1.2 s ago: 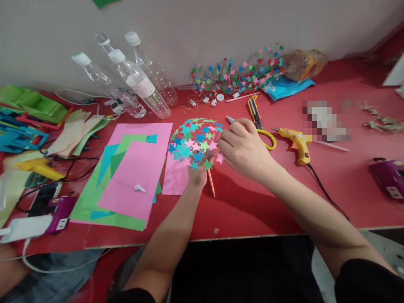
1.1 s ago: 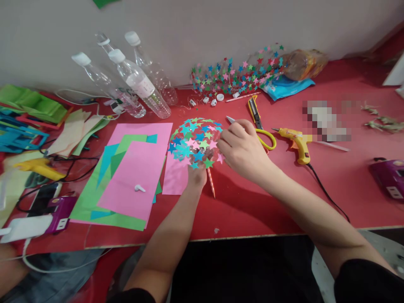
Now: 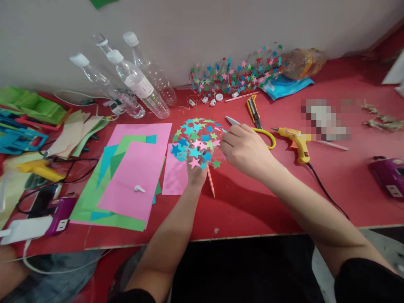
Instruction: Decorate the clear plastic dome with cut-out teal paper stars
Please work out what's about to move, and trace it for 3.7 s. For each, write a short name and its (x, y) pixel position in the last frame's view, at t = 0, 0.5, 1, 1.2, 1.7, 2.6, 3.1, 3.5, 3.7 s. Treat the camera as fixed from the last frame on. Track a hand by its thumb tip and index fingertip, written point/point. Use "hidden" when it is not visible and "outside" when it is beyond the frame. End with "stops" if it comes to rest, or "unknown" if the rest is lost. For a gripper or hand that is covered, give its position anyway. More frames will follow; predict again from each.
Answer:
right hand: (223, 144)/(224, 152) (227, 141)/(219, 144) (227, 144)/(229, 154) (229, 147)/(228, 154) (227, 146)/(220, 151) (229, 146)/(222, 146) (224, 143)/(225, 149) (220, 143)/(220, 149) (219, 146)/(219, 150)

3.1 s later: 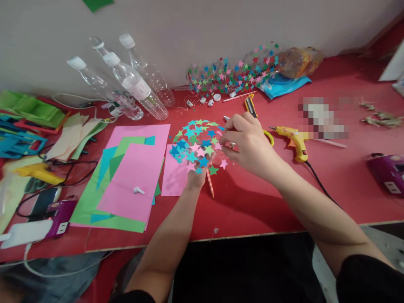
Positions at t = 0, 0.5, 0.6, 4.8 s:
right hand: (222, 143)/(222, 148) (217, 143)/(218, 149) (217, 146)/(216, 150) (225, 150)/(222, 155)

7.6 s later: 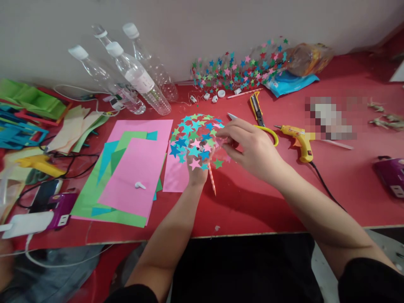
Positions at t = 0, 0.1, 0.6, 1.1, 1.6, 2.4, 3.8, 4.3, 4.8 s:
clear plastic dome with paper stars: (198, 141) (196, 140) (201, 146) (196, 139) (198, 134) (199, 130) (201, 131) (200, 132) (188, 134)
yellow hot glue gun: (300, 138) (300, 138) (300, 138) (300, 138) (300, 138) (300, 138) (266, 134) (256, 157) (245, 166)
right hand: (227, 141)/(216, 142) (230, 138)/(220, 142) (225, 142)/(221, 147) (237, 127)/(229, 131) (219, 153)/(218, 152) (236, 149)/(229, 145) (255, 142)/(258, 135) (244, 156)/(245, 153) (239, 165)/(240, 165)

